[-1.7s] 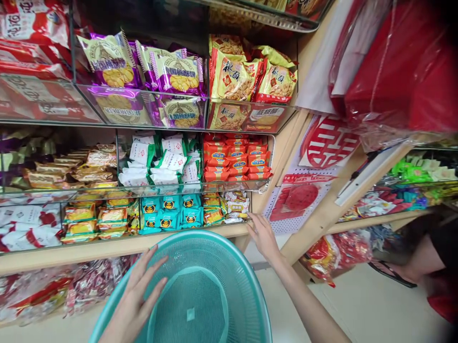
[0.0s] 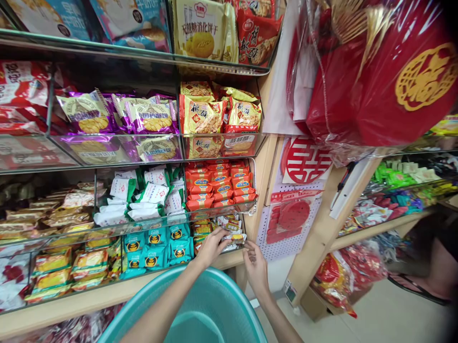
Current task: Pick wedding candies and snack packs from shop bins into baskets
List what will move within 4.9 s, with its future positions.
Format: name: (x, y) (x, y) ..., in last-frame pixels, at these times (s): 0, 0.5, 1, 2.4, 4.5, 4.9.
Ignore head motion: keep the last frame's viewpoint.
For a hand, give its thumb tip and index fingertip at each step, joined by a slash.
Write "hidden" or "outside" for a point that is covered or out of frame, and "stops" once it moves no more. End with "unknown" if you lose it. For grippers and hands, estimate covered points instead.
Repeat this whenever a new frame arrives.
small white and yellow snack packet: (237, 238) (242, 247) (249, 275) (197, 326) (188, 340) outside
left hand: (230, 239)/(232, 237) (237, 247)/(237, 248) (229, 238)/(229, 231) (195, 311)/(195, 289) outside/(187, 334) outside/(191, 329)
right hand: (245, 249)/(246, 241) (246, 252)/(245, 247) (252, 273)/(252, 274) (219, 293)/(202, 316) unknown

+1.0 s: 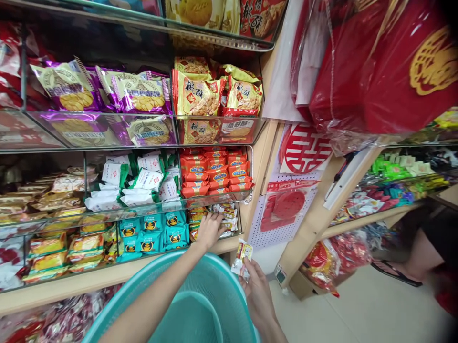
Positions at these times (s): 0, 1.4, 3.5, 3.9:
small white and yellow snack packet: (242, 259) (190, 305) (183, 317) (183, 323)
left hand: (224, 225)/(224, 219) (188, 291)/(189, 272) (177, 332)/(182, 311) outside/(186, 307)
right hand: (244, 258)/(245, 259) (213, 276)/(195, 296) unknown

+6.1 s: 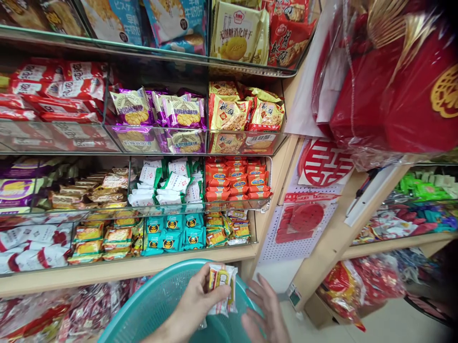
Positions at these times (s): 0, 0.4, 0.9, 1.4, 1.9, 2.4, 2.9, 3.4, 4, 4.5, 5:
bunch of white and yellow snack packets: (222, 288) (205, 285) (201, 282) (191, 288) (176, 295) (167, 309) (182, 313) (191, 315) (192, 311) (194, 312) (186, 311)
left hand: (232, 286)/(230, 275) (215, 277)/(213, 271) (208, 274)/(211, 268) (191, 276)/(194, 274) (192, 311)/(184, 255) (195, 326)/(200, 294) (192, 323)/(191, 310) (196, 331)/(200, 308) (189, 328)/(199, 294) (191, 334)/(205, 291) outside/(204, 283)
right hand: (249, 308)/(259, 279) (218, 298)/(227, 273) (212, 288)/(222, 267) (208, 280)/(216, 261) (204, 284)/(208, 267) (192, 300)/(196, 285) (215, 286)/(221, 270) (219, 292)/(226, 274) (217, 295)/(224, 277) (224, 280)/(227, 266) (248, 242)/(245, 240)

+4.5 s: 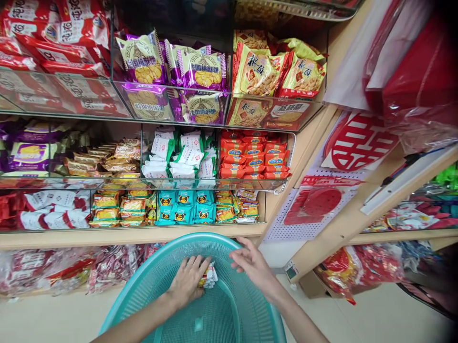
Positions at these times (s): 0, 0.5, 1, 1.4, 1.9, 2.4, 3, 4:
small white and yellow snack packet: (246, 219) (246, 220) (246, 218) (248, 216) (208, 261) (205, 267) (206, 267) (197, 267)
left hand: (200, 292)/(212, 259) (207, 301)/(212, 252) (204, 291)/(208, 250) (204, 285)/(206, 248) (205, 277)/(211, 245) (200, 280)/(207, 263) (203, 280)/(208, 258) (211, 331)/(214, 289)
right hand: (234, 252)/(236, 240) (256, 221)/(252, 219) (256, 215)/(253, 220) (261, 210)/(258, 216) (216, 251)/(215, 262) (213, 258)/(216, 267) (214, 252)/(217, 263) (204, 281)/(192, 254)

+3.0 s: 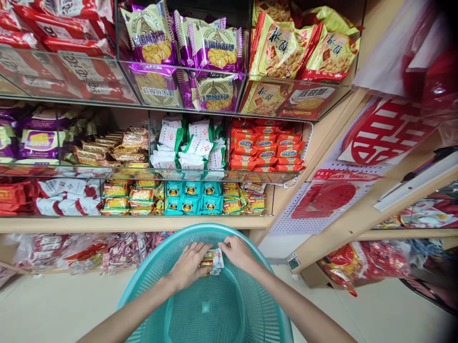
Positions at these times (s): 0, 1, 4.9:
small white and yellow snack packet: (213, 255) (203, 255) (204, 245)
left hand: (210, 268)/(215, 247) (218, 313)/(220, 276) unknown
right hand: (220, 242)/(223, 252) (211, 268)/(199, 243) (258, 193)/(253, 183)

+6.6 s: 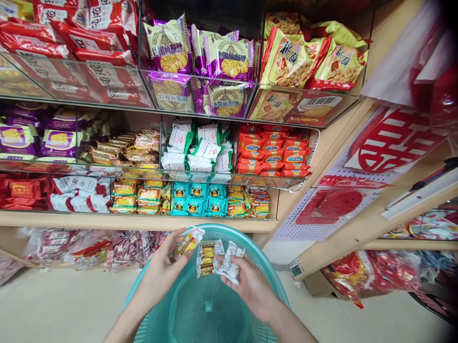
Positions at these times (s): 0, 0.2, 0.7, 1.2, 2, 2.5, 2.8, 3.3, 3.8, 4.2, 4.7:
small white and yellow snack packet: (187, 243) (206, 245) (212, 245) (212, 243) (206, 246) stops
small white and yellow snack packet: (231, 262) (241, 270) (240, 267) (234, 267) (213, 244) (206, 233) stops
left hand: (193, 250)/(189, 232) (204, 251)/(207, 234) (207, 250)/(219, 236) (216, 246)/(221, 235) (197, 252)/(196, 242) (171, 260)/(173, 253) (177, 261)/(180, 254) (177, 263)/(181, 258) (184, 265)/(186, 261) (183, 264)/(186, 261) (174, 220)/(177, 217)
right hand: (230, 256)/(228, 251) (239, 261)/(236, 258) (235, 272)/(231, 261) (241, 273)/(232, 243) (217, 260)/(213, 232) (209, 241)/(205, 223) (210, 239)/(207, 224) (210, 242)/(207, 228) (211, 242)/(207, 228) (210, 243)/(207, 228) (227, 278)/(223, 257)

